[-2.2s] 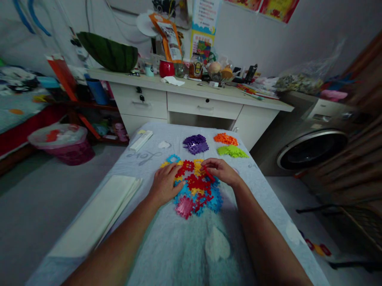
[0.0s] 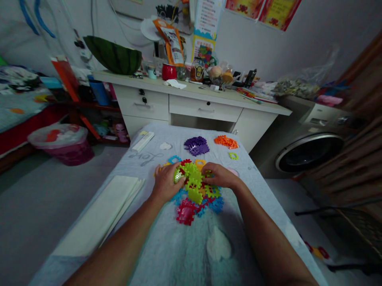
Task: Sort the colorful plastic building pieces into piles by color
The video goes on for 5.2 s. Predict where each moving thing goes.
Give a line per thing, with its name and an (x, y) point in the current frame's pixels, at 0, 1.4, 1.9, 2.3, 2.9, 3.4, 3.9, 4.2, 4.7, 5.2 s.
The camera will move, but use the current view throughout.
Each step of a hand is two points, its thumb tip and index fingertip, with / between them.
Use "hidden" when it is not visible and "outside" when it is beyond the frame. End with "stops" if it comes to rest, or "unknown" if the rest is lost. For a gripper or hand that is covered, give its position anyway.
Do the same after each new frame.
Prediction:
bunch of orange pieces: (226, 141) (226, 141) (226, 141) (226, 141) (222, 139) (223, 142) (220, 153) (200, 169) (192, 176) (192, 176)
lime green frame piece: (233, 156) (219, 168) (201, 165) hidden hidden hidden hidden hidden hidden hidden
left hand: (183, 178)/(181, 165) (191, 185)/(190, 175) (185, 178)/(186, 173) (178, 175)/(173, 165) (177, 175)/(175, 164) (178, 175)/(176, 164) (178, 174)/(176, 164) (177, 170)/(175, 165) (181, 174)/(177, 165) (181, 174)/(177, 165)
right hand: (204, 181)/(202, 176) (219, 168)/(220, 165) (200, 169)/(198, 166) (213, 156)/(215, 158) (215, 139)/(226, 135) (219, 145)/(225, 139) (215, 158)/(219, 148) (196, 173)/(197, 158) (218, 146)/(227, 140) (219, 145)/(224, 141)

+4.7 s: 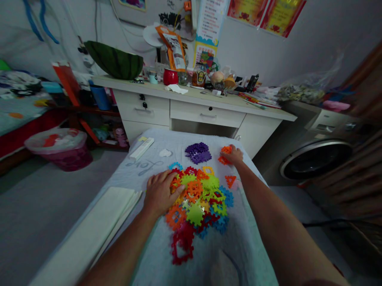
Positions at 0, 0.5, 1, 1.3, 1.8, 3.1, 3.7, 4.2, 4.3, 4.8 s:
orange triangle piece: (230, 181) (230, 181) (230, 181) (230, 181) (230, 181) (230, 181) (230, 181) (246, 203) (246, 204) (206, 173)
small bunch of orange pieces: (227, 151) (226, 149) (223, 163) (207, 176) (207, 176) hidden hidden hidden hidden hidden
left hand: (182, 185)/(178, 175) (182, 185)/(178, 175) (181, 185)/(178, 175) (180, 184)/(178, 175) (181, 184)/(178, 175) (180, 185)/(178, 176) (176, 181)/(177, 174) (186, 193)/(185, 173) (189, 196)/(187, 172) (186, 189)/(187, 178)
right hand: (221, 153)/(230, 146) (222, 151)/(227, 147) (218, 168)/(218, 160) (219, 157)/(218, 158) (219, 162)/(223, 158) (225, 182)/(227, 173) (198, 177)/(198, 167) (246, 208)/(242, 199) (245, 208)/(241, 201) (204, 177)/(200, 167)

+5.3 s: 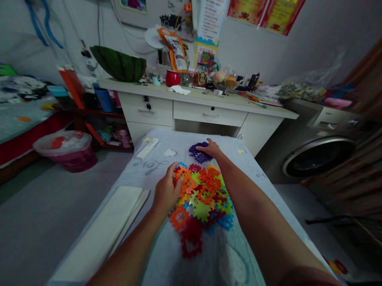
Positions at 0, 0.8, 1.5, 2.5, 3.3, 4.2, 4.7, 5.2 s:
bunch of purple pieces: (201, 152) (202, 159) (191, 187) (191, 187) (194, 192) (196, 202) (195, 193) (192, 195)
left hand: (180, 178)/(177, 164) (177, 181)/(182, 167) (177, 177)/(179, 165) (176, 179)/(181, 173) (179, 178)/(179, 165) (194, 192)/(186, 171) (192, 184)/(186, 166) (186, 186)/(185, 167)
right hand: (196, 148)/(207, 140) (205, 158)/(204, 151) (200, 150)/(202, 142) (203, 170)/(200, 165) (201, 179)/(193, 176) (213, 171)/(215, 169) (215, 177)/(212, 173) (202, 216)/(193, 200)

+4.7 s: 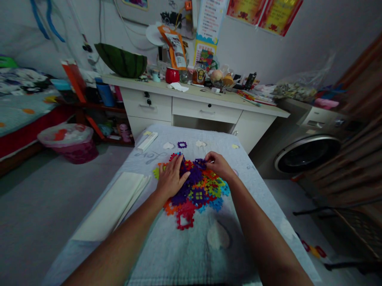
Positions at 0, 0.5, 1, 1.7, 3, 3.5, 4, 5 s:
left hand: (187, 172)/(182, 156) (183, 173)/(182, 157) (191, 191)/(191, 173) (195, 175)/(195, 165) (197, 177)/(191, 159) (186, 151)/(183, 145) (193, 176)/(185, 153) (174, 218)/(178, 175)
right hand: (207, 166)/(206, 163) (195, 197)/(187, 184) (205, 178)/(199, 166) (201, 166)/(198, 159) (202, 164)/(205, 156) (211, 148)/(212, 150) (197, 155)/(197, 155) (220, 214)/(221, 178)

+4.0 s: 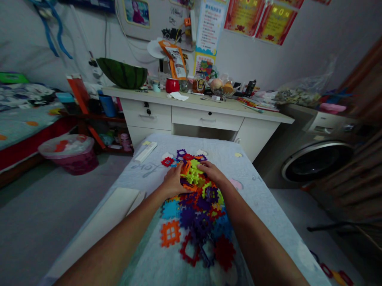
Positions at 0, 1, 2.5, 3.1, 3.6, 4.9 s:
pile of multicolored building pieces: (196, 199) (197, 204) (198, 193) (197, 181) (194, 177) (190, 181)
dark purple frame piece: (206, 253) (206, 253) (202, 245) (202, 270) (202, 270) (202, 264)
left hand: (193, 190)/(184, 165) (170, 244)/(176, 191) (193, 251)/(193, 200) (197, 218)/(193, 193) (200, 180)/(191, 165) (200, 265)/(205, 255)
right hand: (197, 167)/(198, 166) (224, 238)/(224, 193) (210, 249)/(211, 198) (209, 217)/(210, 192) (206, 173)/(209, 166) (216, 170)/(213, 162)

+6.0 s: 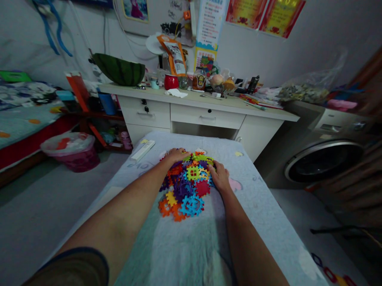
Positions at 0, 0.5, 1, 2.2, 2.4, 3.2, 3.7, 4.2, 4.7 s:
pile of multicolored building pieces: (188, 183) (188, 188) (191, 188) (192, 190) (191, 189) (192, 190) (193, 192) (194, 193) (192, 195)
left hand: (191, 154)/(185, 154) (197, 159)/(196, 157) (187, 183)/(188, 170) (195, 172)/(193, 161) (188, 163)/(181, 153) (187, 148)/(191, 149) (203, 154)/(199, 148) (203, 162)/(203, 160) (198, 181)/(201, 179)
right hand: (210, 166)/(211, 161) (208, 166)/(210, 157) (221, 162)/(221, 157) (210, 163)/(207, 161) (218, 161)/(215, 160) (224, 159)/(219, 159) (220, 161)/(217, 161) (216, 162)/(214, 162) (216, 160)/(210, 161)

